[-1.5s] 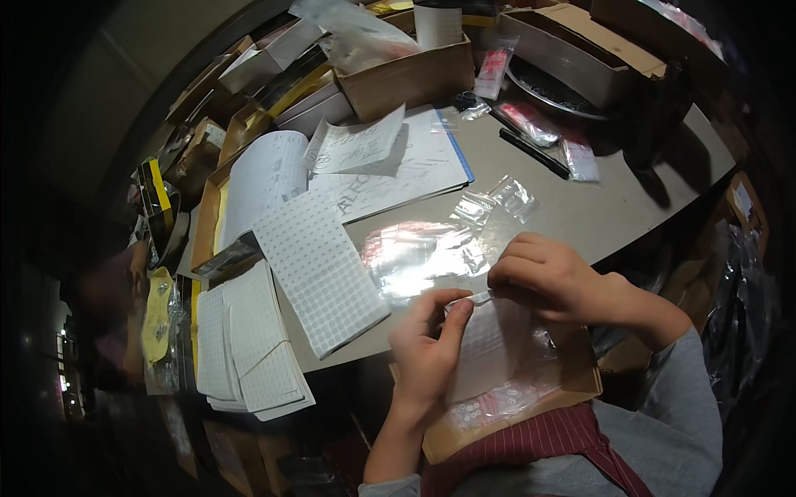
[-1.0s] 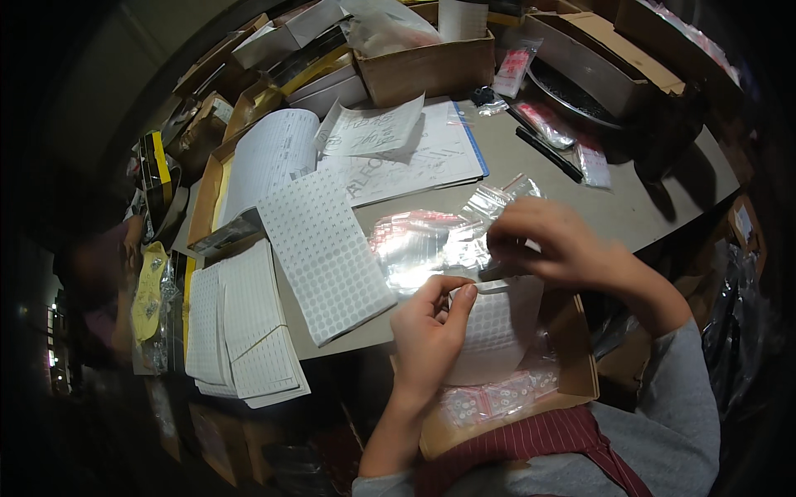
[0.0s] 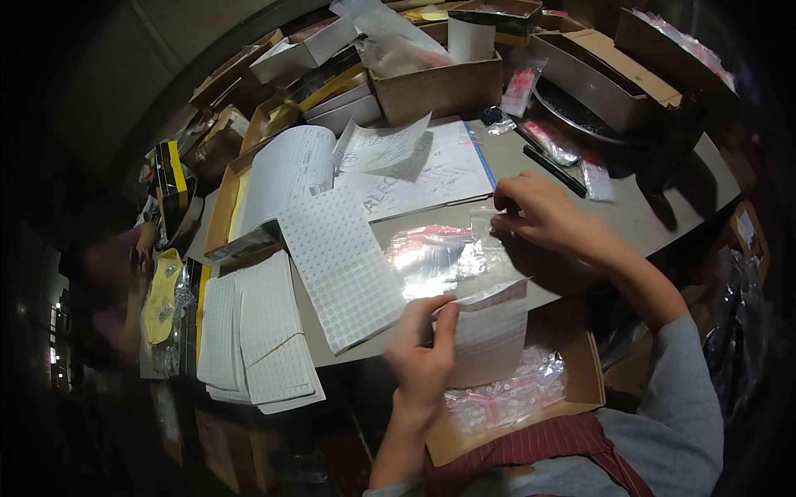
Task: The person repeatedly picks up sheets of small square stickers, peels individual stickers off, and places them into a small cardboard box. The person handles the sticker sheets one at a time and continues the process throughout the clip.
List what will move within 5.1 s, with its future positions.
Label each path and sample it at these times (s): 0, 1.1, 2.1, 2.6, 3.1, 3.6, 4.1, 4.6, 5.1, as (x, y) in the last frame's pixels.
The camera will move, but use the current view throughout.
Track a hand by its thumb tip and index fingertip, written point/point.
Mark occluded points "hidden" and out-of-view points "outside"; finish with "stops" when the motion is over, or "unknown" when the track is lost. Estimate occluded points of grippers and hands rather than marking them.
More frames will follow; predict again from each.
right hand: (496, 224)/(505, 207) (512, 308)/(486, 292) (483, 258)/(472, 243) (506, 222)/(512, 192) (508, 304)/(499, 287) (520, 304)/(505, 292) (490, 252)/(491, 241) (510, 255)/(514, 235) (521, 300)/(516, 285)

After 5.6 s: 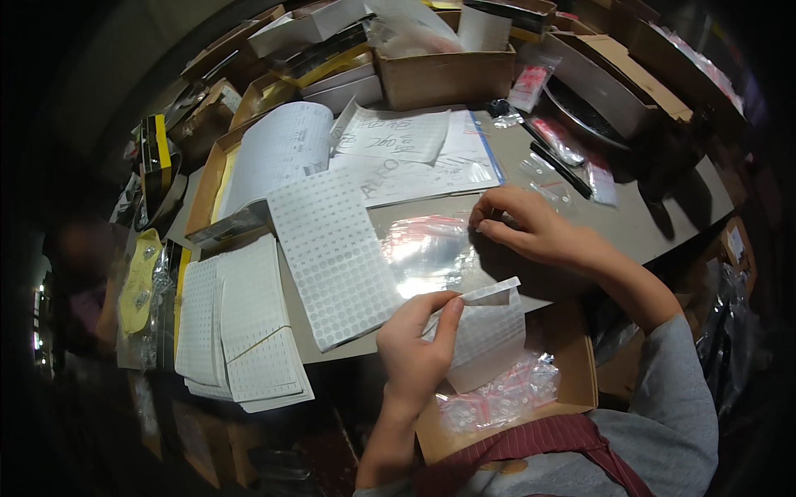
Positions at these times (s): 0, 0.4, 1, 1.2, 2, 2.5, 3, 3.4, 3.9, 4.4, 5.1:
white sticker sheet printed with I marks: (485, 334) (485, 332) (490, 338) (492, 349) (491, 308) (481, 384) (468, 410) (484, 358) (476, 397) (472, 411) (439, 399)
left hand: (452, 304)/(450, 297) (456, 305)/(452, 300) (444, 314)/(443, 306) (443, 334)/(442, 322) (452, 401)/(455, 345) (466, 433)/(476, 400) (454, 447)/(486, 417) (441, 391)/(439, 394) (449, 390)/(439, 376) (446, 404)/(441, 377) (410, 392)/(407, 386)
right hand: (487, 229)/(486, 223) (485, 236)/(488, 225) (499, 222)/(499, 203) (541, 321)/(525, 291) (557, 352)/(536, 352) (512, 411)/(477, 367) (508, 402)/(496, 404) (500, 335)/(485, 298) (490, 383)/(472, 346) (492, 383)/(475, 366) (464, 369)/(469, 365)

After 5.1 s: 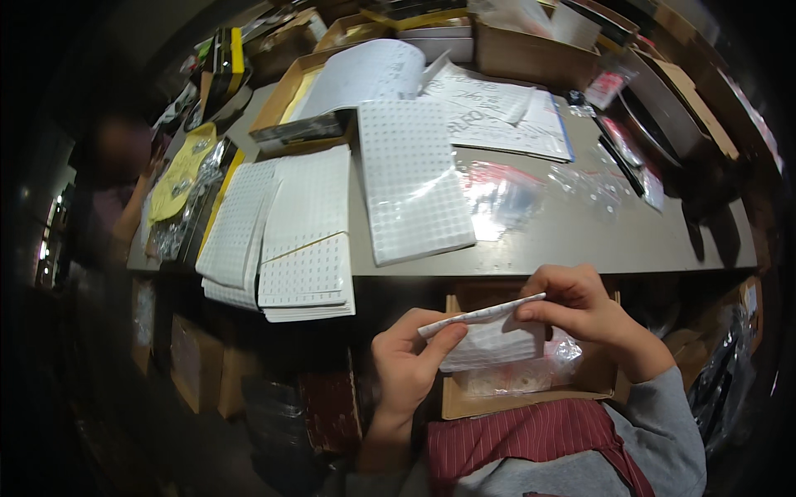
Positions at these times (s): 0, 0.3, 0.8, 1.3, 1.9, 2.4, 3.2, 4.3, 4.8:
white sticker sheet printed with I marks: (488, 338) (444, 318) (444, 334) (492, 414) (562, 442) (552, 387) (549, 348) (511, 314) (500, 335)
white sticker sheet printed with H marks: (413, 181) (413, 181) (414, 186) (458, 273) (526, 384) (544, 337) (536, 313) (505, 278) (489, 295)
small clear zip bag: hidden hidden hidden hidden (579, 188) (579, 188) (579, 188) (558, 184) (558, 268)
left hand: (459, 326)/(456, 319) (411, 319)/(405, 311) (403, 345)/(402, 331) (436, 389)/(435, 365) (530, 431)/(551, 418) (519, 368)/(534, 349) (512, 346)/(530, 326) (479, 299)/(478, 283) (466, 313)/(464, 296)
right hand: (521, 310)/(523, 309) (482, 210)/(490, 216) (430, 114)/(426, 96) (517, 190)/(474, 137) (569, 401)/(543, 362) (575, 355)/(567, 320) (580, 313)/(574, 296) (562, 192)/(570, 169) (579, 282)/(577, 249)

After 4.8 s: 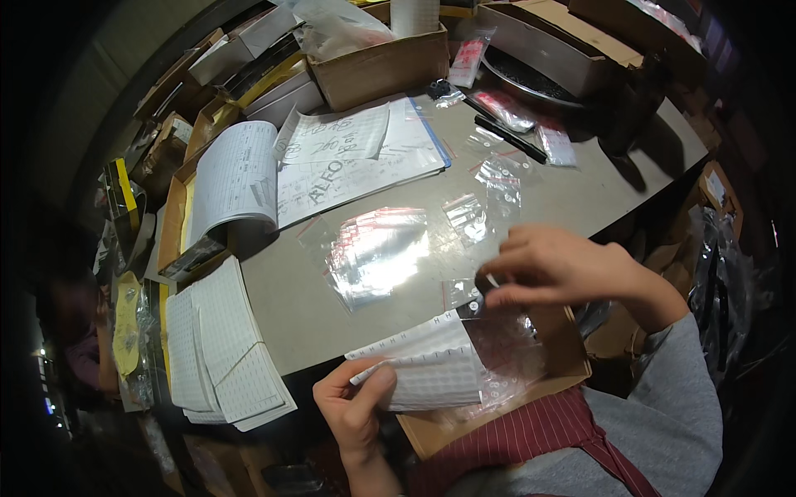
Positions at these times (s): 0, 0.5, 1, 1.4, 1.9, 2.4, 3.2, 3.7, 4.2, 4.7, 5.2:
white sticker sheet printed with I marks: (433, 380) (454, 387) (469, 377) (469, 376) (462, 375) (457, 388) (477, 383) (486, 375) (483, 368) (482, 388) (485, 390)
white sticker sheet printed with H marks: (413, 342) (436, 345) (448, 354) (450, 338) (446, 336) (440, 350) (457, 350) (442, 348) (470, 331) (469, 348) (472, 348)
small clear zip bag: hidden hidden (507, 197) (507, 197) (496, 197) (483, 228) hidden hidden hidden hidden hidden
small clear zip bag: hidden hidden hidden hidden hidden (499, 180) (499, 180) (499, 180) (487, 174) (496, 255) (496, 255)
left hand: (389, 374)/(385, 357) (414, 381)/(411, 366) (431, 382)/(431, 364) (433, 364)/(428, 352) (426, 368)/(418, 355) (417, 382)/(413, 366) (436, 382)/(434, 367) (457, 366)/(454, 353) (452, 360)/(450, 348) (443, 379)/(440, 365) (449, 380)/(444, 365)
right hand: (500, 295)/(488, 258) (471, 201)/(459, 176) (517, 331)/(490, 310) (523, 311)/(515, 300) (501, 208)/(507, 172) (518, 299)/(508, 246) (509, 272)/(481, 247) (499, 346)/(491, 335) (501, 186)/(502, 171) (513, 203)/(508, 176) (526, 212)/(520, 196)

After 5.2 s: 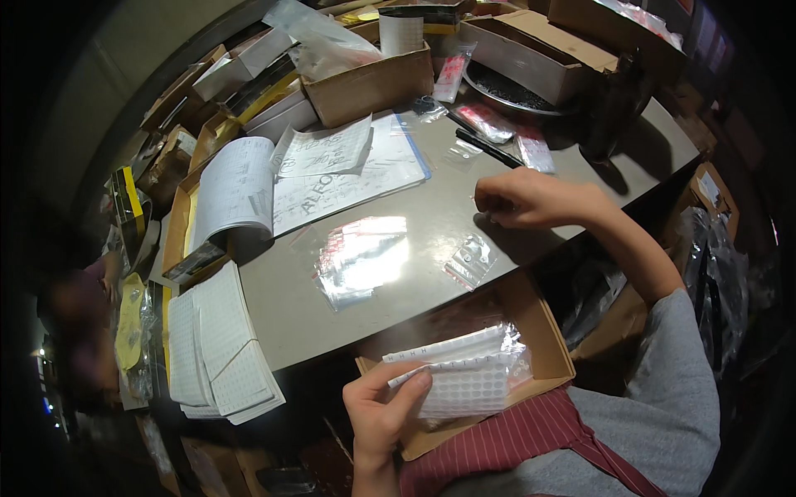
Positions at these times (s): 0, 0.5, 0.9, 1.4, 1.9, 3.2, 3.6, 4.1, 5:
white sticker sheet printed with I marks: (461, 388) (453, 391) (467, 384) (463, 358) (464, 341) (464, 341) (465, 339) (468, 354) (471, 328)
white sticker sheet printed with H marks: (448, 348) (438, 352) (453, 355) (416, 323) (455, 301) (457, 301) (456, 301) (424, 318) (467, 282)
small clear zip bag: (470, 261) (461, 282) hidden hidden hidden hidden hidden hidden hidden
left hand: (425, 378)/(421, 363) (416, 385)/(411, 370) (438, 380)/(437, 365) (440, 343)/(437, 328) (435, 330)/(435, 319) (436, 328)/(437, 316) (434, 330)/(434, 319) (442, 342)/(442, 329) (442, 309)/(442, 298)
right hand: (500, 219)/(495, 204) (489, 251)/(463, 212) (494, 334)/(456, 318) (459, 329)/(451, 318) (463, 155)/(467, 147) (469, 199)/(461, 191) (480, 232)/(482, 212) (465, 312)/(436, 285) (420, 203)/(407, 180)

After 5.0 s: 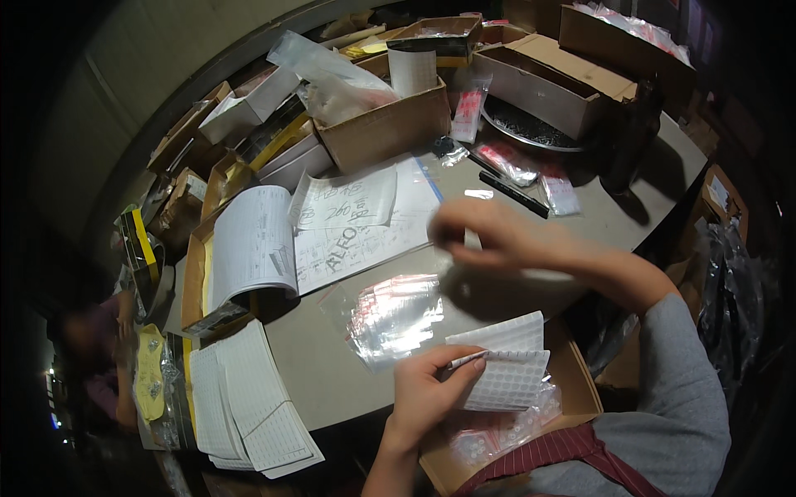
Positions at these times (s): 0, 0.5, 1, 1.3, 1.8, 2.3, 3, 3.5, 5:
white sticker sheet printed with I marks: (506, 380) (504, 372) (502, 389) (500, 384) (498, 385) (502, 387) (504, 394) (442, 415) hidden
white sticker sheet printed with H marks: (500, 335) (498, 331) (501, 349) (498, 344) (490, 345) (496, 348) (504, 363) (499, 402) hidden
small clear zip bag: hidden hidden (504, 278) (499, 283) (498, 282) (504, 287) (535, 339) hidden hidden
left hand: (477, 364)/(476, 352) (474, 363)/(472, 347) (473, 374)/(474, 359) (468, 371)/(469, 358) (468, 371)/(470, 356) (467, 373)/(470, 360) (464, 387)/(472, 374) (495, 444)/(490, 440) (508, 404)/(503, 399)
right hand: (450, 258)/(435, 235) (433, 186)/(416, 153) (513, 250)/(496, 220) (508, 281)/(511, 278) (510, 282)/(518, 255) (516, 263)/(516, 258) (543, 311)/(532, 307) (548, 298)/(539, 306) (508, 421)/(494, 416)

